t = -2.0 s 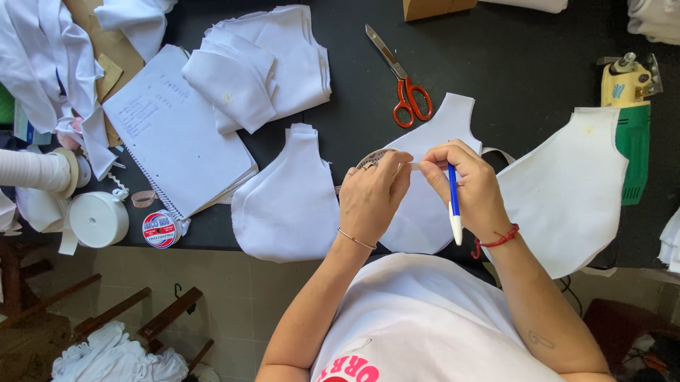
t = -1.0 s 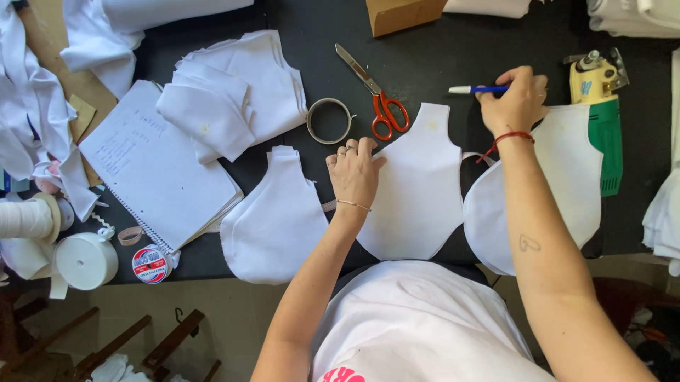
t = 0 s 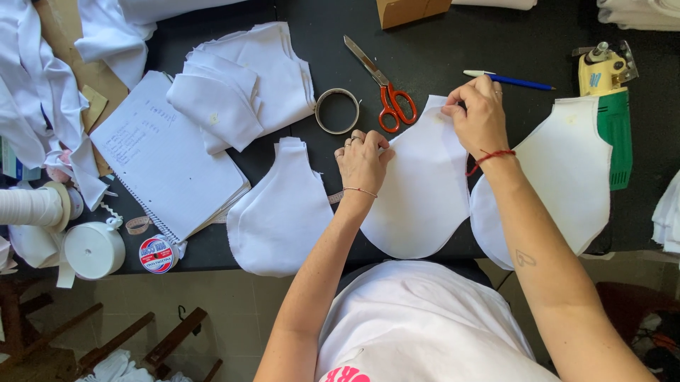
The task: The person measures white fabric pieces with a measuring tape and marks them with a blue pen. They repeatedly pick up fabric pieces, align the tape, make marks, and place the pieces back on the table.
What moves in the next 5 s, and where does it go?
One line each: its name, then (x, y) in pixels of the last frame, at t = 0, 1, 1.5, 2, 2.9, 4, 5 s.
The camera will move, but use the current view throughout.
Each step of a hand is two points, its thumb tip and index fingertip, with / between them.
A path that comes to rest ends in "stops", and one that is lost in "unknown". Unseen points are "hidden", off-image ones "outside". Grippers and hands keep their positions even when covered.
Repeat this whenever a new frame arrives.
blue pen with white cap: (510, 81) (510, 81) (510, 81) (510, 81) (510, 81) (468, 146) (519, 178)
roll of masking tape: (338, 110) (338, 110) (338, 110) (338, 110) (338, 110) (402, 182) (418, 218)
white cut fabric piece: (420, 186) (552, 193) (545, 183) stops
white cut fabric piece: hidden (413, 175) (418, 182) (420, 204) (277, 243) (278, 214) (278, 214)
left hand: (388, 155)/(382, 148) (498, 195)/(508, 167) (387, 150)/(382, 145) (418, 179)/(411, 173) (230, 249)/(228, 251) (388, 190)/(392, 200) (410, 225)/(414, 239)
right hand: (445, 105)/(452, 108) (617, 105)/(612, 107) (444, 106)/(448, 96) (448, 160)/(447, 148) (280, 195)/(273, 187) (442, 161)/(464, 136) (416, 190)/(433, 217)

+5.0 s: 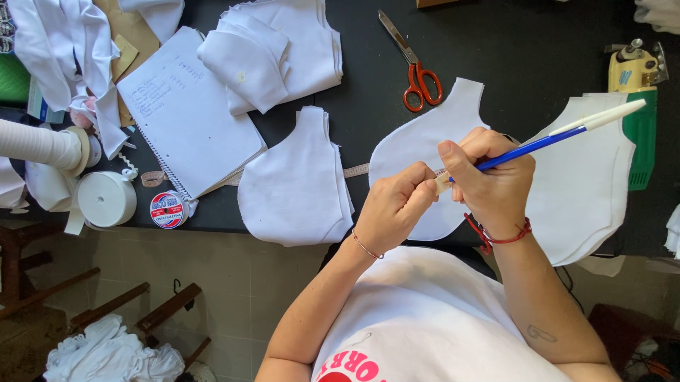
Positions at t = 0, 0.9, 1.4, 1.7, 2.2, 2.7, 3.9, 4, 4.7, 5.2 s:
blue pen with white cap: (545, 142) (457, 206) (490, 180) (472, 99) (529, 67) stops
roll of masking tape: (436, 184) (403, 156) (360, 112) (357, 86) (365, 89) stops
white cut fabric piece: (425, 154) (425, 154) (425, 154) (425, 154) (425, 154) (438, 160) (633, 238) (593, 196) (553, 179) (553, 179)
white cut fabric piece: hidden hidden hidden hidden hidden hidden (438, 151) (438, 151) (435, 160) (425, 171)
left hand: (431, 181)/(432, 197) (419, 167)/(420, 170) (369, 106)/(373, 103) (371, 105)/(388, 85) (396, 126)/(390, 127) (396, 128)/(394, 128) (532, 225)/(512, 228) (508, 201)/(509, 201) (408, 139)/(409, 122) (400, 152)/(406, 128)
right hand: (442, 142)/(456, 172) (429, 156)/(430, 156) (467, 136)/(470, 137) (466, 104)/(476, 94) (515, 68)/(540, 51) (475, 85)/(475, 88) outside outside (472, 89)/(475, 76) (487, 118)/(484, 124)

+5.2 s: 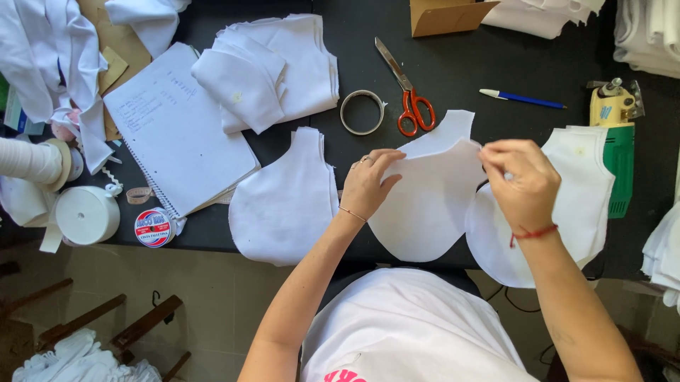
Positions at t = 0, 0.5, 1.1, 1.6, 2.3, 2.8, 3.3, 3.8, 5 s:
blue pen with white cap: (523, 99) (523, 99) (523, 99) (523, 99) (523, 99) (542, 91) (531, 170) (531, 170) (455, 216)
roll of masking tape: (362, 112) (362, 112) (362, 112) (362, 112) (362, 112) (378, 121) (428, 209) (431, 211) (399, 175)
white cut fabric piece: (423, 199) (423, 195) (418, 218) (369, 298) (290, 203) stops
left hand: (397, 177)/(403, 155) (384, 175)/(392, 160) (393, 210)/(398, 163) (295, 300)/(293, 290) (281, 180)/(283, 173) (385, 131)/(383, 134) (424, 211)/(424, 220) (429, 213)/(428, 221) (422, 176)/(421, 181)
right hand: (483, 152)/(481, 158) (473, 129)/(468, 132) (450, 224)/(453, 220) (413, 293)/(412, 293) (472, 104)/(472, 87) (515, 117)/(518, 115) (473, 160)/(464, 194) (477, 161)/(467, 194) (438, 179)/(441, 182)

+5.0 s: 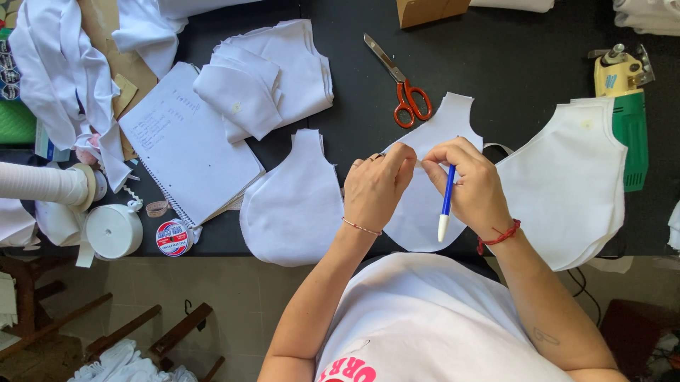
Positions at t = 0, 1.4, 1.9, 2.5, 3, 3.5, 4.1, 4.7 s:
blue pen with white cap: (447, 197) (513, 88) stops
roll of masking tape: (391, 162) (359, 96) stops
white cut fabric piece: (425, 186) (446, 186) (562, 201) (573, 209) (561, 197) (552, 203) (556, 204) hidden
stack of white fabric pieces: (558, 186) (558, 186) (558, 186) (558, 186) (558, 186) (558, 186) (548, 205) (643, 260)
left hand: (409, 161)/(408, 165) (466, 127)/(469, 125) (614, 103)/(617, 103) (620, 99)/(614, 105) (636, 119)/(622, 89) (595, 119)/(589, 107) (596, 141)/(593, 115) outside
right hand: (423, 161)/(428, 164) (456, 168)/(468, 149) (580, 249)/(585, 244) (614, 272)/(603, 268) (599, 234)/(601, 238) (591, 255)/(583, 246) (621, 238)/(647, 226) (655, 264)/(664, 257)

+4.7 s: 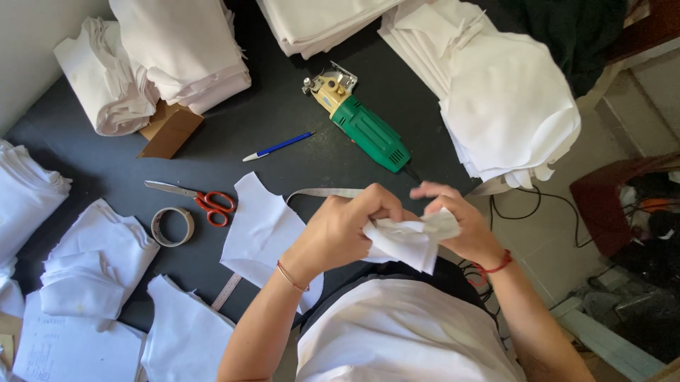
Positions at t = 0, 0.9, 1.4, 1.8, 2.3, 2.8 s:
white cut fabric piece: (266, 233) (268, 250) (197, 332) outside (172, 352) (172, 352)
left hand: (377, 226)/(400, 216) (236, 255)/(201, 262) outside outside outside (35, 322)/(57, 321)
right hand: (413, 236)/(425, 220) (268, 205)/(268, 202) (178, 332)/(171, 319) outside (139, 321)/(116, 318) (176, 296)/(169, 288)

